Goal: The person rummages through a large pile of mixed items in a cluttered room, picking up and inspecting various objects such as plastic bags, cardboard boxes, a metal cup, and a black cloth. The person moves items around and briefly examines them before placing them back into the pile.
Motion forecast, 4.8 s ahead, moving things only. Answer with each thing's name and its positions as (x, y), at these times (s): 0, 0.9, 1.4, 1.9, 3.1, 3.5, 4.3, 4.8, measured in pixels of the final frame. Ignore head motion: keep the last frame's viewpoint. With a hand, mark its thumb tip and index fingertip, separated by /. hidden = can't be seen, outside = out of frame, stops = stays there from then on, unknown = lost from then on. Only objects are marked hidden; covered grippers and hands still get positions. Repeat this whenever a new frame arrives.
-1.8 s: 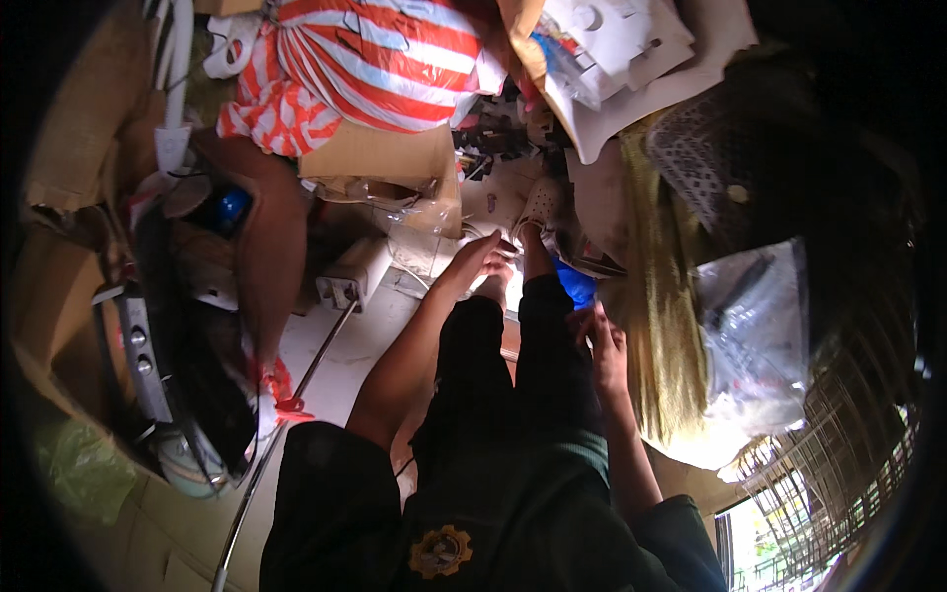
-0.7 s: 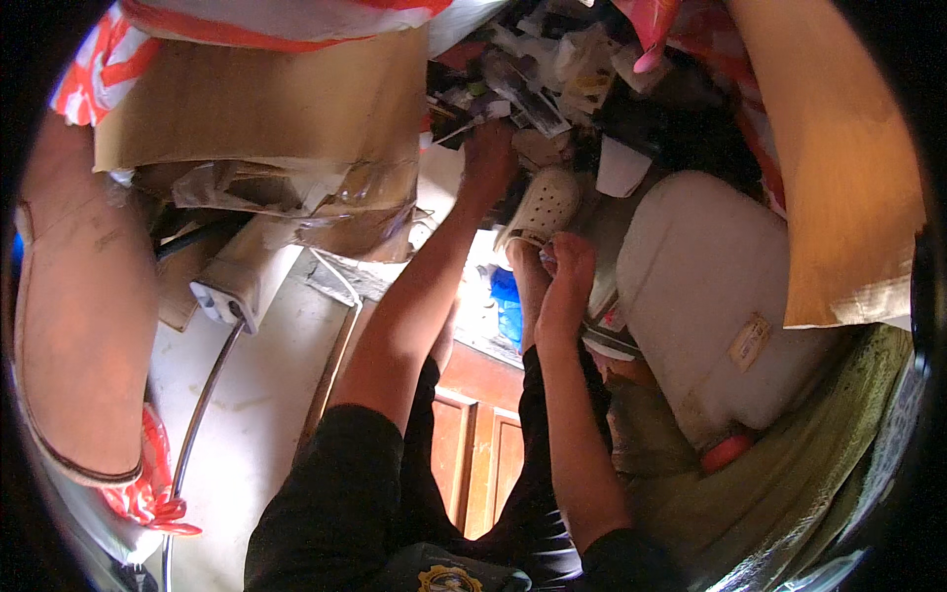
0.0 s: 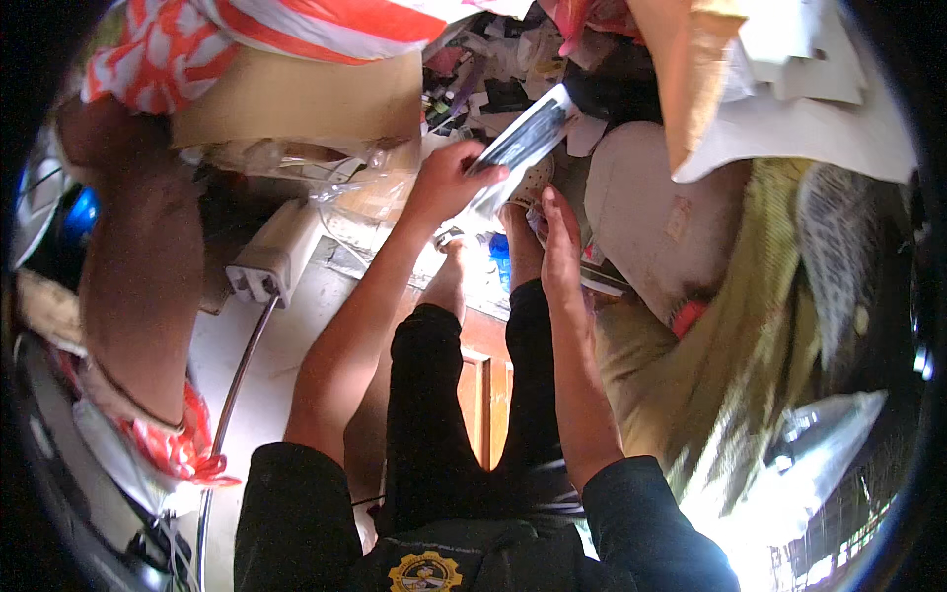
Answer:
clear packet of black sticks: (521, 141) (651, 236) (721, 278) (697, 294) (685, 301) (658, 312) (714, 301) (737, 297)
left hand: (507, 176)/(491, 163) outside/(524, 535) outside/(665, 584) outside/(715, 545) outside/(647, 535) outside/(674, 519) outside/(704, 504) (723, 583)/(718, 525)
right hand: (549, 197)/(542, 188) outside/(728, 576) outside/(791, 572) (806, 564)/(840, 485) (773, 583)/(811, 525) (796, 542)/(818, 493) (774, 576)/(842, 511) (765, 582)/(825, 540)

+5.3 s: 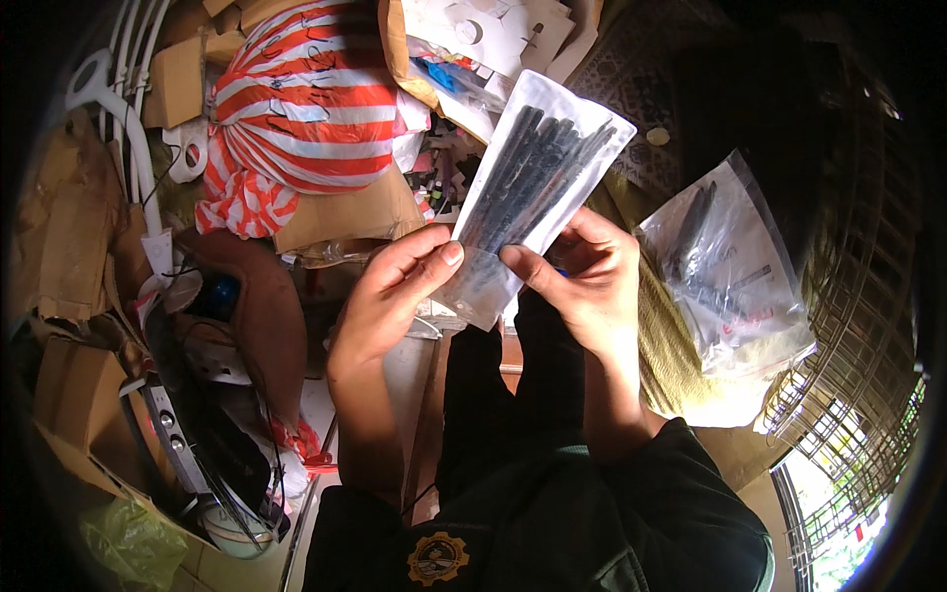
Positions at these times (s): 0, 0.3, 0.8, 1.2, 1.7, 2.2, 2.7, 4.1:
clear packet of black sticks: (528, 192) (507, 115) (472, 12) stops
yellow and white plastic clip: hidden hidden hidden hidden hidden (486, 155) (486, 155) (338, 295)
left hand: (455, 247)/(472, 245) (450, 135)/(465, 131) (481, 254)/(487, 252) (473, 268)/(473, 272) (482, 205)/(471, 198) (479, 165)/(469, 166) (485, 183)/(473, 179) (286, 427)/(261, 389)
right hand: (513, 255)/(516, 220) (569, 195)/(590, 150) (522, 248)/(515, 227) (503, 257)/(500, 243) (489, 233)/(488, 232) (500, 216)/(500, 218) (502, 210)/(503, 211) (305, 413)/(237, 306)

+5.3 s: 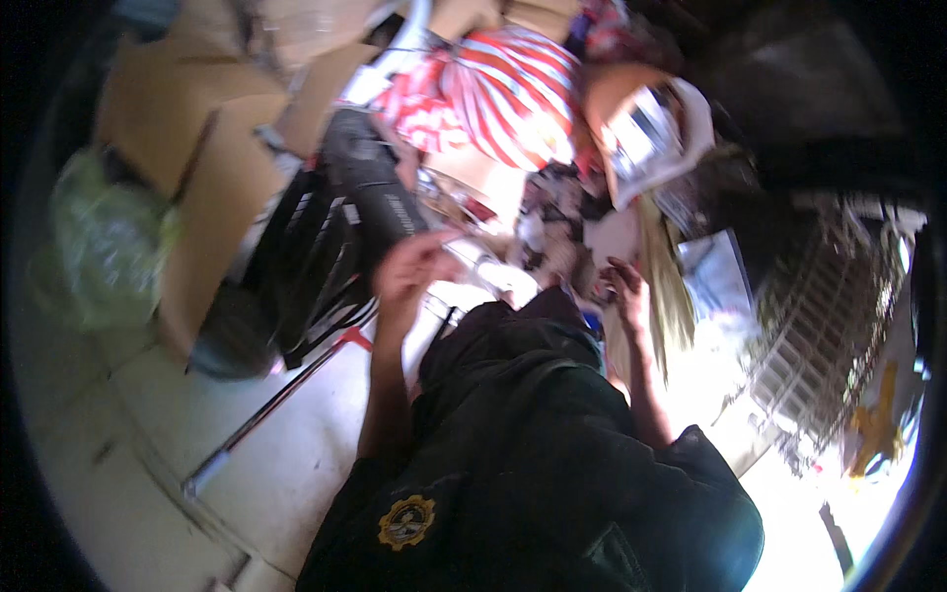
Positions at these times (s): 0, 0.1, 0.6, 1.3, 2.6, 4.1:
gray cup with black handle: hidden hidden hidden (584, 232) (544, 233) (793, 287)
clear plastic bag of dark parts: (716, 278) (716, 278) (716, 278) (716, 278) (700, 251) (748, 371)
left hand: (429, 264)/(428, 247) (520, 277)/(526, 281) (524, 235)/(519, 236) (571, 240)/(570, 235) (541, 248)/(529, 238) (733, 303)/(742, 282)
right hand: (610, 274)/(608, 261) (604, 288)/(603, 279) (546, 268)/(543, 269) (562, 284)/(559, 287) (702, 271)/(679, 255) (707, 376)/(733, 381)

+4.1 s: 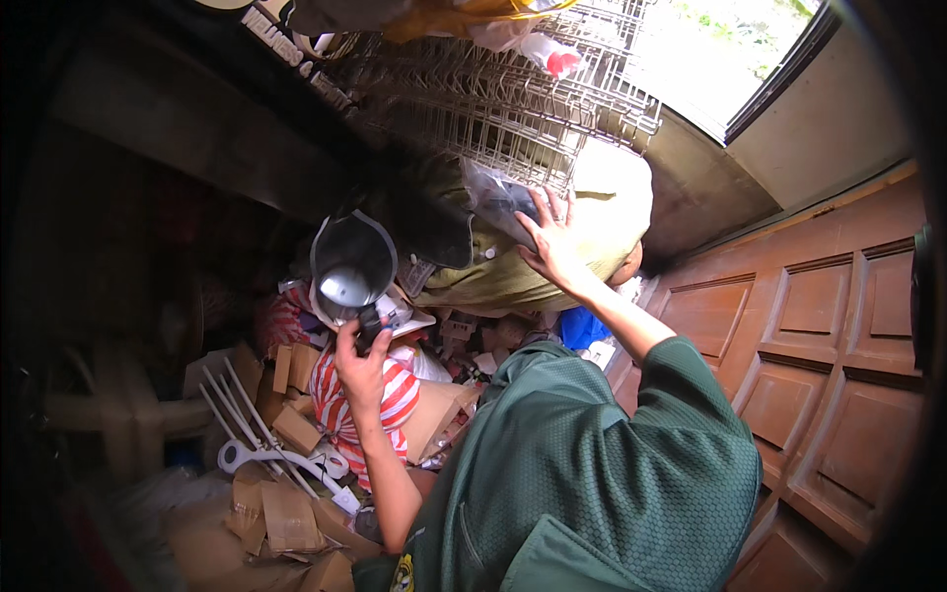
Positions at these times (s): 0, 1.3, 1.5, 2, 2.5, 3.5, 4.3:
gray cup with black handle: (352, 268) (629, 16) (624, 22) stops
crinkled white and green pouch: hidden hidden hidden hidden hidden (464, 342) (407, 350)
white and green pouch: hidden hidden hidden hidden hidden (473, 343) (455, 424)
left hand: (386, 330)/(371, 322) (626, 79)/(584, 30) (520, 188)/(495, 145) (491, 400)/(497, 399) (481, 352)/(475, 354) (455, 347)/(450, 356) (440, 434)/(439, 437)
right hand: (522, 249)/(520, 215) (659, 236)/(683, 218) (650, 234)/(658, 213) (488, 370)/(483, 364) (506, 361)/(509, 360) (487, 324)/(491, 320) (413, 337)/(410, 334)

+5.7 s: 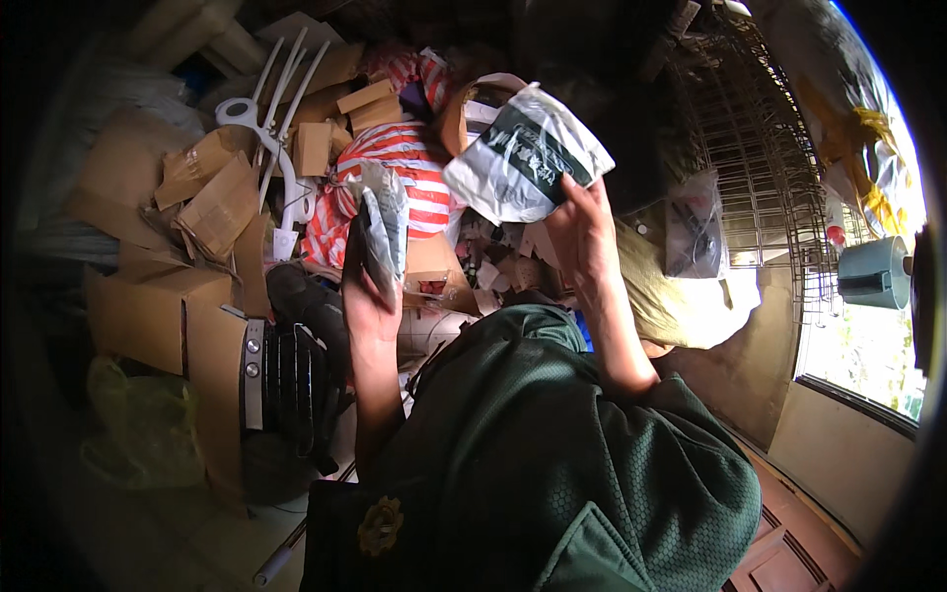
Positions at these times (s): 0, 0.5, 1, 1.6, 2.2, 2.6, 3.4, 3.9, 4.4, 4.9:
crinkled white and green pouch: (527, 154) (552, 131) (584, 135) (679, 197) (701, 239) (706, 224) (660, 156) (596, 113) (576, 121) (506, 120)
white and green pouch: (383, 234) (509, 164) (671, 58) (650, 61) (712, 166) (694, 141) stops
folded blue cloth: hidden hidden hidden hidden hidden hidden hidden (589, 95) (614, 106) (654, 94)
left hand: (348, 245)/(360, 219) (444, 171)/(440, 155) (548, 130)/(543, 126) (555, 131)/(551, 92) (638, 172)/(625, 155) (620, 145)/(610, 143) (674, 127)/(675, 121) (570, 61)/(570, 69) (578, 62)/(575, 68) (468, 63)/(467, 64)
right hand: (571, 175)/(569, 145) (567, 170)/(588, 148) (635, 140)/(665, 119) (695, 168)/(692, 160) (742, 251)/(733, 247) (740, 235)/(734, 232) (684, 137)/(681, 137) (678, 147)/(691, 148) (620, 109)/(629, 77) (674, 106)/(662, 107)

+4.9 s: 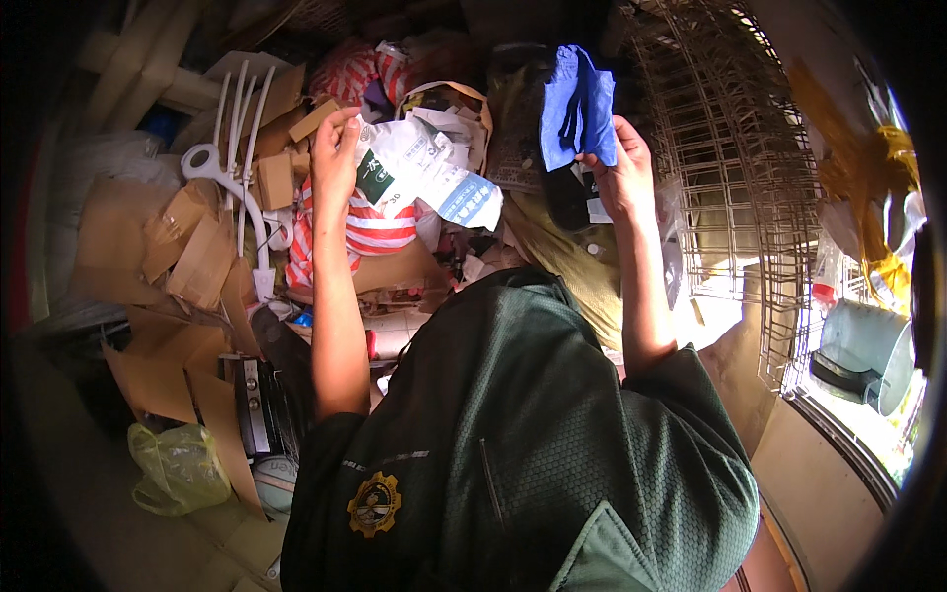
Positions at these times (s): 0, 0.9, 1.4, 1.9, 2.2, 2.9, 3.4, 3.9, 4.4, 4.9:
crinkled white and green pouch: (411, 167) (451, 199) (457, 166) (423, 133) (435, 129) hidden hidden hidden hidden hidden
white and green pouch: (595, 195) (615, 192) (512, 187) (459, 145) (423, 135) (491, 112) hidden hidden hidden hidden
folded blue cloth: (579, 108) (391, 206) (411, 178) (424, 161) (430, 154) hidden hidden hidden hidden hidden
left hand: (355, 118)/(361, 113) (391, 195)/(380, 170) (455, 189)/(470, 177) (450, 146)/(436, 137) (441, 146)/(418, 151) (487, 270)/(488, 272) (478, 216)/(457, 212) (480, 268)/(475, 267) (488, 267)/(481, 259) (502, 227)/(494, 230)
right hand: (607, 120)/(591, 123) (611, 191)/(626, 133) (525, 169)/(534, 132) (511, 251)/(515, 233) (496, 289)/(499, 276) (492, 282)/(493, 281) (487, 258)/(488, 260) (434, 211)/(426, 209) (480, 246)/(477, 254) (493, 251)/(488, 262)

